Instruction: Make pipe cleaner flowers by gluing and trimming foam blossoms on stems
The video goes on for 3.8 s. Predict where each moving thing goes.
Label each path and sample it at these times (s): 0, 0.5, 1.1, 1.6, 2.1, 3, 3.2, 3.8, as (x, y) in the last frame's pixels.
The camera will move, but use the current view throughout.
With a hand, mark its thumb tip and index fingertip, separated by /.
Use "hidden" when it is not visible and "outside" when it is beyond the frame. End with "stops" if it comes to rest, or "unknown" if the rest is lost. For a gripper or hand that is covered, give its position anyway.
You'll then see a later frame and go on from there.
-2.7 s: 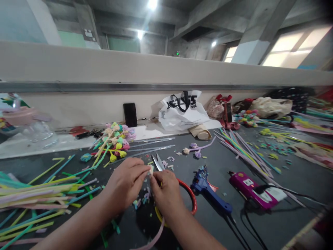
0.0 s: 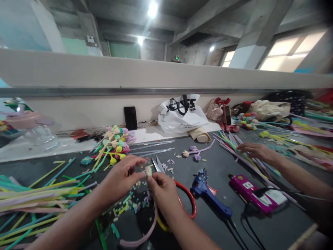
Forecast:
left hand: (142, 171)/(146, 164) (142, 172)/(148, 165) (143, 177)/(150, 160) (139, 176)/(147, 159) (141, 177)/(151, 171) (145, 175)/(145, 182) (143, 172)/(146, 176) (145, 174)/(146, 175)
right hand: (149, 177)/(149, 186) (149, 175)/(142, 181) (148, 181)/(147, 182) (145, 180)/(148, 186) stops

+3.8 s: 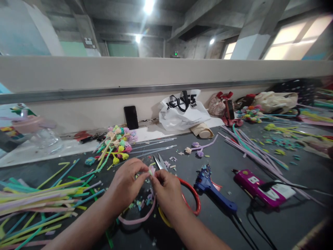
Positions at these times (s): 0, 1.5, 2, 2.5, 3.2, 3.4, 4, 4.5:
pastel flower on a pink pipe cleaner stem: (152, 171) (158, 167) (152, 165) (153, 166) (154, 168) stops
left hand: (147, 172)/(148, 173) (152, 172)/(156, 169) (152, 171)/(154, 178) (155, 171)/(157, 180) (156, 170)/(157, 179) (155, 170)/(153, 182) (154, 171)/(150, 183) (154, 170)/(149, 184)
right hand: (153, 177)/(152, 183) (157, 172)/(157, 174) (154, 176)/(153, 181) (161, 174)/(157, 168) (161, 174)/(158, 173) (162, 172)/(158, 171) (159, 174)/(157, 176) (160, 173)/(158, 177)

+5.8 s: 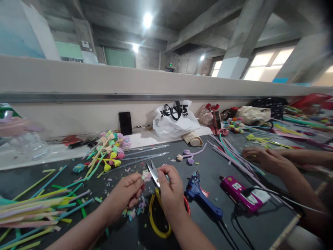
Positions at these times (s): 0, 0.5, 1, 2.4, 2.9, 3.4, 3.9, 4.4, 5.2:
left hand: (145, 177)/(142, 190) (141, 177)/(138, 186) (142, 177)/(141, 186) (143, 175)/(143, 184) (144, 177)/(141, 187) (147, 181)/(142, 192) (142, 181)/(138, 189) (142, 186)/(139, 192) (139, 183)/(136, 189)
right hand: (159, 174)/(157, 176) (153, 180)/(149, 180) (154, 180)/(147, 175) (156, 182)/(146, 171) (151, 182)/(148, 181) (153, 181)/(149, 186) (155, 180)/(150, 180) (152, 182)/(151, 185) (154, 184)/(150, 183)

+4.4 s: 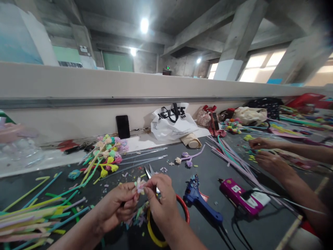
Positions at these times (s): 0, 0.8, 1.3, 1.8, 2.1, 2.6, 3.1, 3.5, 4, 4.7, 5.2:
pastel flower on a pink pipe cleaner stem: (140, 186) (137, 184) (139, 187) (139, 189) (139, 189) (142, 196) (137, 204) (137, 190) (136, 189) (139, 184) (141, 183)
left hand: (138, 193)/(135, 199) (135, 190)/(132, 196) (139, 190)/(135, 199) (139, 189)/(137, 198) (140, 190)/(137, 199) (139, 198)/(138, 211) (133, 204)/(133, 213) (134, 195)/(130, 202) (135, 196)/(130, 203) (140, 188)/(137, 196) (140, 188)/(137, 195)
right hand: (148, 188)/(147, 191) (151, 190)/(147, 189) (147, 190)/(142, 194) (151, 189)/(145, 189) (150, 191)/(143, 190) (158, 192)/(152, 191) (148, 205)/(143, 203) (153, 200)/(150, 199) (147, 197)/(145, 198) (145, 189)/(145, 193) (148, 190)/(146, 196)

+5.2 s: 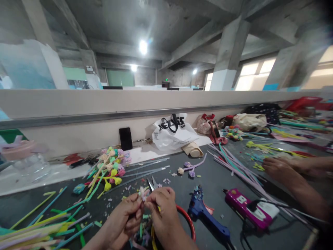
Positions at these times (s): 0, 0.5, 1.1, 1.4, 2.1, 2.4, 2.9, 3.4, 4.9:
pastel flower on a pink pipe cleaner stem: (144, 194) (129, 197) (114, 191) (112, 201) (118, 202) (120, 202) (114, 192) (119, 191) (122, 188)
left hand: (143, 200)/(140, 208) (126, 208)/(121, 216) (110, 201)/(114, 203) (110, 201)/(109, 209) (117, 204)/(119, 214) (120, 204)/(119, 215) (114, 192)/(109, 206) (119, 193)/(119, 203) (120, 192)/(122, 199)
right hand: (151, 202)/(149, 208) (139, 190)/(137, 196) (119, 182)/(118, 188) (120, 188)/(118, 195) (125, 188)/(122, 196) (127, 185)/(125, 195) (121, 188)/(123, 193) (133, 186)/(129, 192) (133, 176)/(130, 181)

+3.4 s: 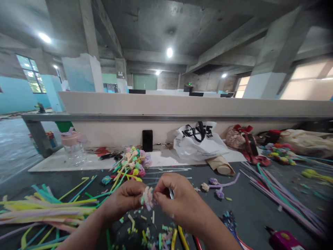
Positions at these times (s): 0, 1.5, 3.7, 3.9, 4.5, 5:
pastel flower on a pink pipe cleaner stem: (147, 198) (149, 195) (167, 207) (170, 207) (164, 197) (164, 197)
left hand: (148, 200)/(145, 210) (148, 199)/(147, 206) (166, 207)/(170, 228) (166, 209)/(172, 225) (163, 201)/(163, 211) (166, 200)/(166, 211)
right hand: (161, 195)/(157, 202) (161, 185)/(159, 191) outside (188, 226)/(181, 211) (171, 192)/(163, 188) (172, 194)/(165, 190)

